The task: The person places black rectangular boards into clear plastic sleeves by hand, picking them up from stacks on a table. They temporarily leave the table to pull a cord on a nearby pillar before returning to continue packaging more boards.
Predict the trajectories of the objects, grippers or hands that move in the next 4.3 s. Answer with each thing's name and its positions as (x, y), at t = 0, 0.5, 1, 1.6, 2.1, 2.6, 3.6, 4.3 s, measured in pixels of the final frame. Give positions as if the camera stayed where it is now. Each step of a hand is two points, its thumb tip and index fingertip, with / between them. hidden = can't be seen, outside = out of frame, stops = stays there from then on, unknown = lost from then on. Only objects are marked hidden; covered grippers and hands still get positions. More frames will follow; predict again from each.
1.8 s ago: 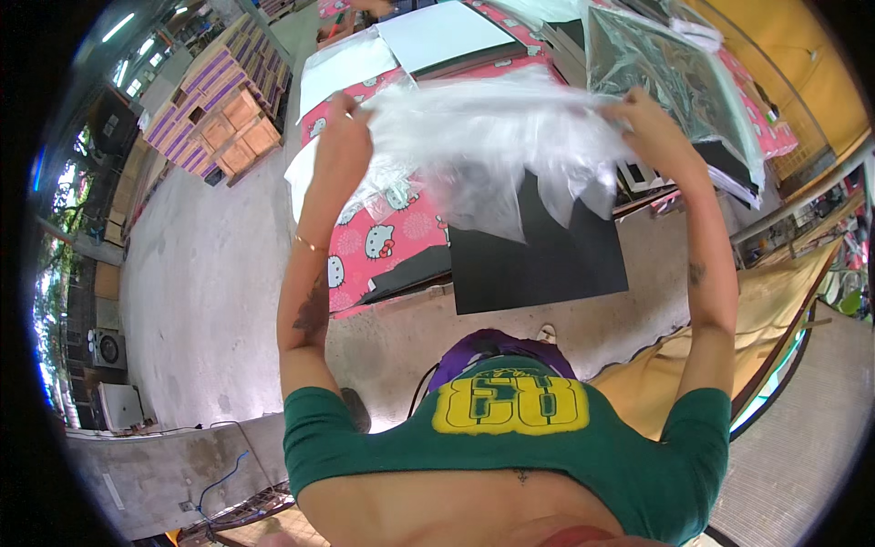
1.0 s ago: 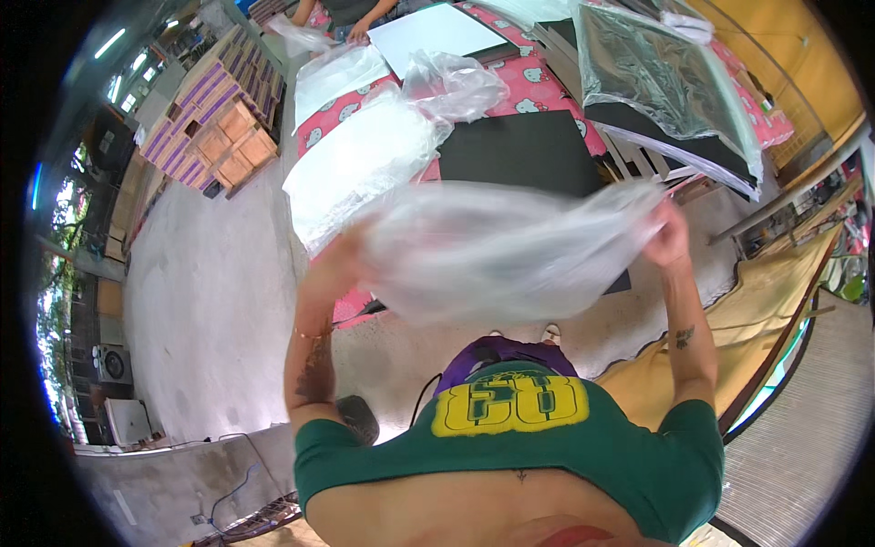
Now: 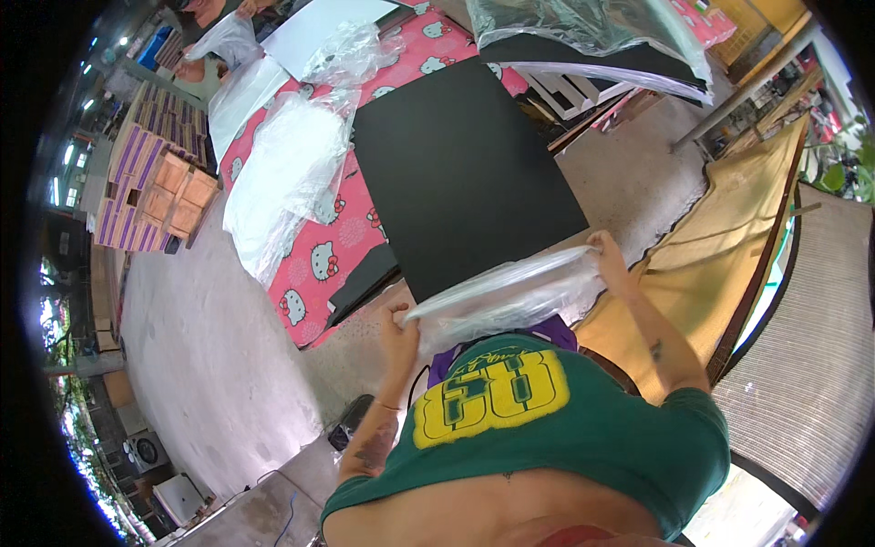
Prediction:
clear plastic sleeve: (503, 294) (496, 285) (448, 226) (382, 44) (408, 22) (580, 0) stops
black board with white back: (462, 175) (456, 177) (453, 191) (387, 50) (409, 22) (578, 6) stops
clear plastic sleeve: (353, 55) (353, 55) (353, 55) (353, 55) (353, 55) (353, 55) (326, 59) (387, 143)
left hand: (417, 319)/(404, 297) (402, 314)/(394, 300) (246, 257)/(232, 237) (307, 163)/(312, 160) (329, 151)/(338, 163) (452, 31)/(461, 36) (350, 83)/(336, 68) (311, 167)/(313, 168)
right hand: (586, 256)/(584, 240) (594, 247)/(589, 218) (681, 158)/(660, 104) (533, 92)/(523, 81) (586, 85)/(574, 80) (700, 52)/(694, 46) (656, 110)/(659, 96) (461, 175)/(464, 153)

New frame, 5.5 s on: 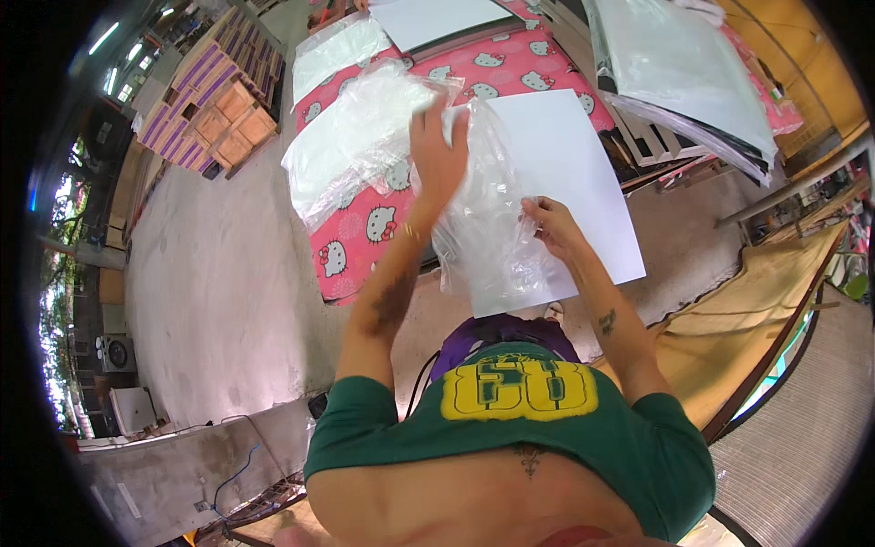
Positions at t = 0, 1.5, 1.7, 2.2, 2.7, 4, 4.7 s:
clear plastic sleeve: (485, 212) (610, 138) (553, 222) (528, 274) (620, 290) (548, 72) (530, 49)
black board with white back: (554, 185) (554, 185) (554, 185) (554, 185) (554, 185) (531, 76) (525, 60)
left hand: (462, 110)/(445, 95) (467, 179)/(462, 166) (434, 242)/(420, 223) (458, 234)/(466, 233) (493, 316)/(510, 304) (333, 139)/(338, 111) (406, 151)/(412, 142)
right hand: (524, 204)/(520, 203) (686, 178)/(711, 156) (644, 270)/(652, 256) (658, 309)/(647, 298) (707, 245)/(685, 240) (722, 125)/(711, 100) (664, 141)/(651, 128)

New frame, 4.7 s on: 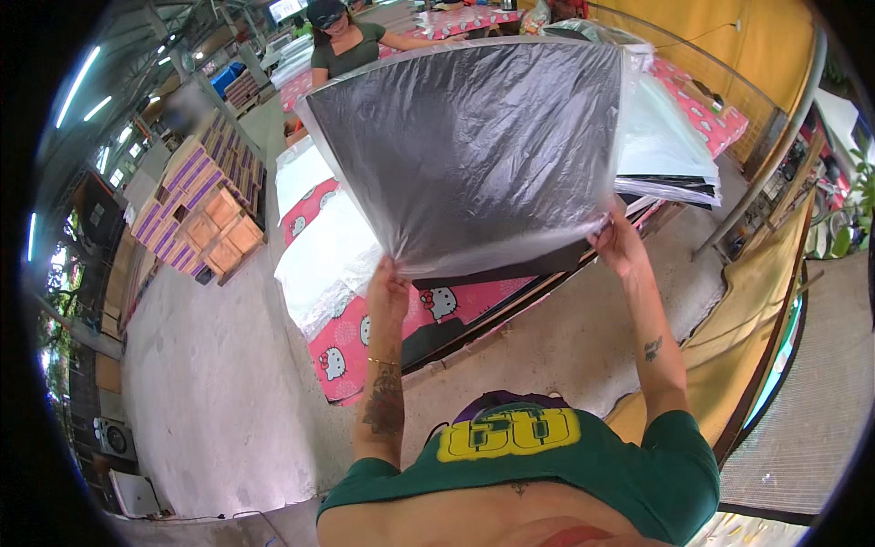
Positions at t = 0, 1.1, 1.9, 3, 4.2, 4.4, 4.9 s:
clear plastic sleeve: (479, 153) (625, 102) hidden hidden hidden hidden hidden
black board with white back: (479, 161) (621, 113) hidden hidden hidden hidden hidden
stack of sleeved boards: (663, 157) hidden (636, 135) (635, 147) (615, 152) (602, 149) (574, 145)
green plastic stool: hidden hidden hidden hidden (619, 244) (647, 247) (718, 247)
left hand: (387, 261)/(391, 252) (520, 153)/(516, 150) (563, 128)/(555, 145) (574, 118)/(563, 134) (563, 118)/(548, 127) (547, 126)/(526, 136) (510, 124)/(491, 132)
right hand: (610, 205)/(597, 196) (707, 156)/(702, 151) (697, 146)/(681, 153) (620, 321)/(617, 334) (605, 237)/(592, 250) (662, 263)/(649, 275) (711, 252)/(710, 264)

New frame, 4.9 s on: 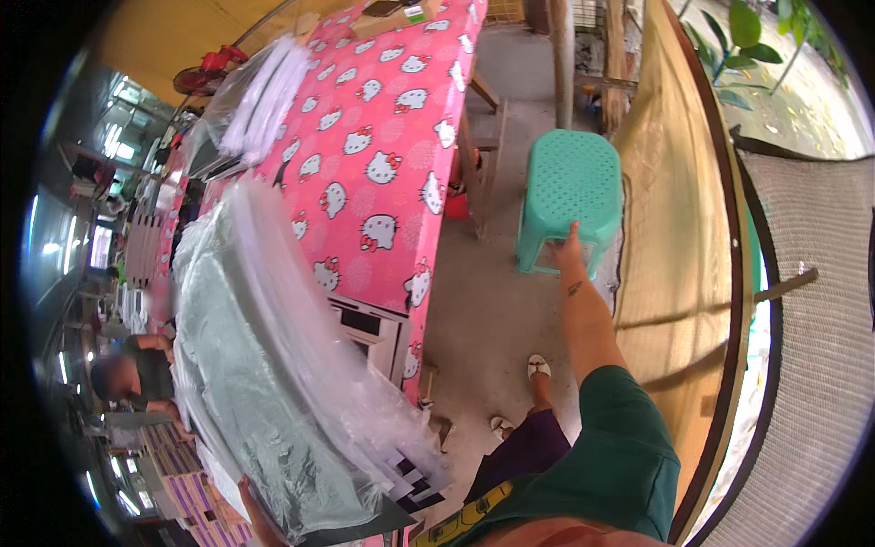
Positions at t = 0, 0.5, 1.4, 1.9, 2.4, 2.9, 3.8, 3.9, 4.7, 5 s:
stack of sleeved boards: (287, 376) (293, 383) (314, 486) outside outside outside outside outside outside outside
left hand: (242, 483)/(246, 473) (257, 493)/(277, 481) (254, 488)/(269, 473) outside outside outside unknown
right hand: (564, 224)/(575, 220) (378, 403)/(393, 397) (336, 460)/(364, 424) outside/(303, 535) outside outside outside unknown

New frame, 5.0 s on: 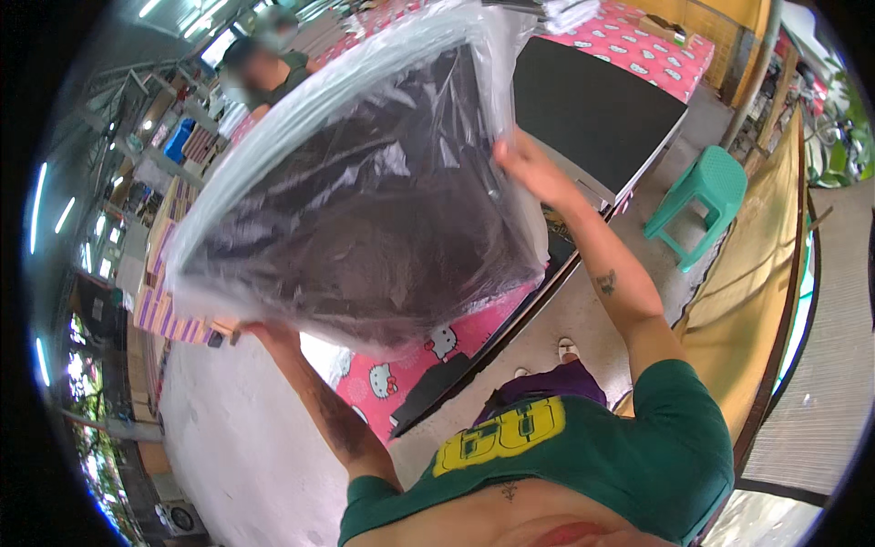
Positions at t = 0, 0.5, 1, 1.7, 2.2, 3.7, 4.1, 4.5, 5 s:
stack of sleeved boards: (369, 191) (393, 182) (455, 136) (741, 124) (730, 164) (719, 172) stops
stack of black boards: (595, 112) (595, 112) (595, 112) (595, 112) (595, 112) (595, 112) (648, 80) (556, 144) (451, 195)
left hand: (252, 290)/(260, 269) (326, 324)/(332, 305) (322, 285)/(334, 265) (701, 58)/(689, 72) (700, 129)/(688, 139) (728, 18)/(718, 12) (537, 77)/(504, 69) (470, 159)/(475, 171) (398, 222)/(338, 225)
right hand: (496, 146)/(485, 115) (533, 200)/(523, 180) (630, 202)/(603, 190) (791, 165)/(787, 175) (758, 198)/(756, 213) (720, 123)/(716, 124) (673, 98)/(670, 104) (655, 170)/(633, 193) (559, 213)/(531, 219)

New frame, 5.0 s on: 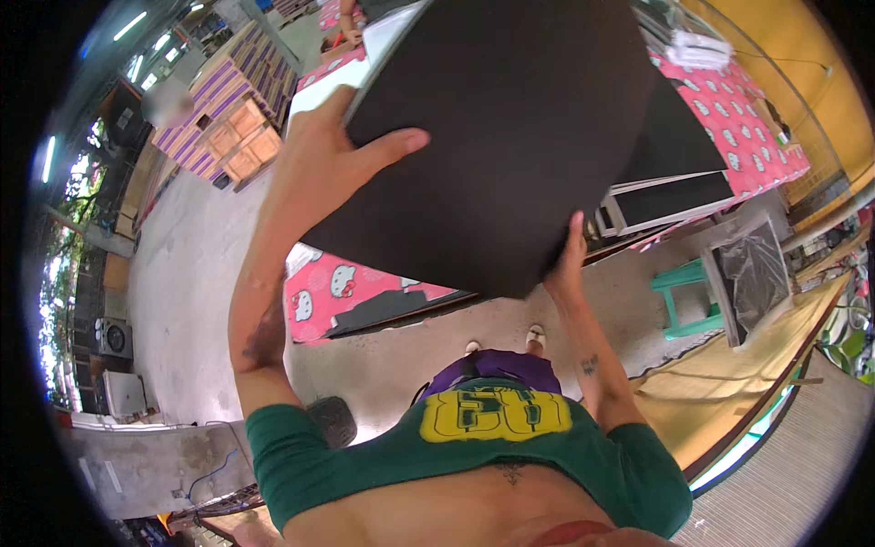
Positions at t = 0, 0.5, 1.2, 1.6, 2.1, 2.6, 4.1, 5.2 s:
stack of black boards: (492, 144) (412, 141) (383, 127) (370, 121) (457, 217) (476, 219) (467, 197) (467, 197)
clear plastic sleeve: hidden hidden hidden hidden hidden (340, 196) (420, 267) (441, 320)
left hand: (417, 139)/(365, 118) (319, 261)/(277, 253) (394, 269)/(389, 248) (403, 266)/(401, 247) (386, 272)/(382, 265) (385, 218)/(373, 228) (359, 244)/(360, 241) (339, 328)/(336, 298)
right hand: (582, 216)/(556, 207) (496, 182)/(476, 174) (576, 200)/(619, 170) (548, 207)/(597, 176) (551, 246)/(570, 248) (556, 238)/(564, 243) (483, 265)/(474, 258) (563, 363)/(577, 350)

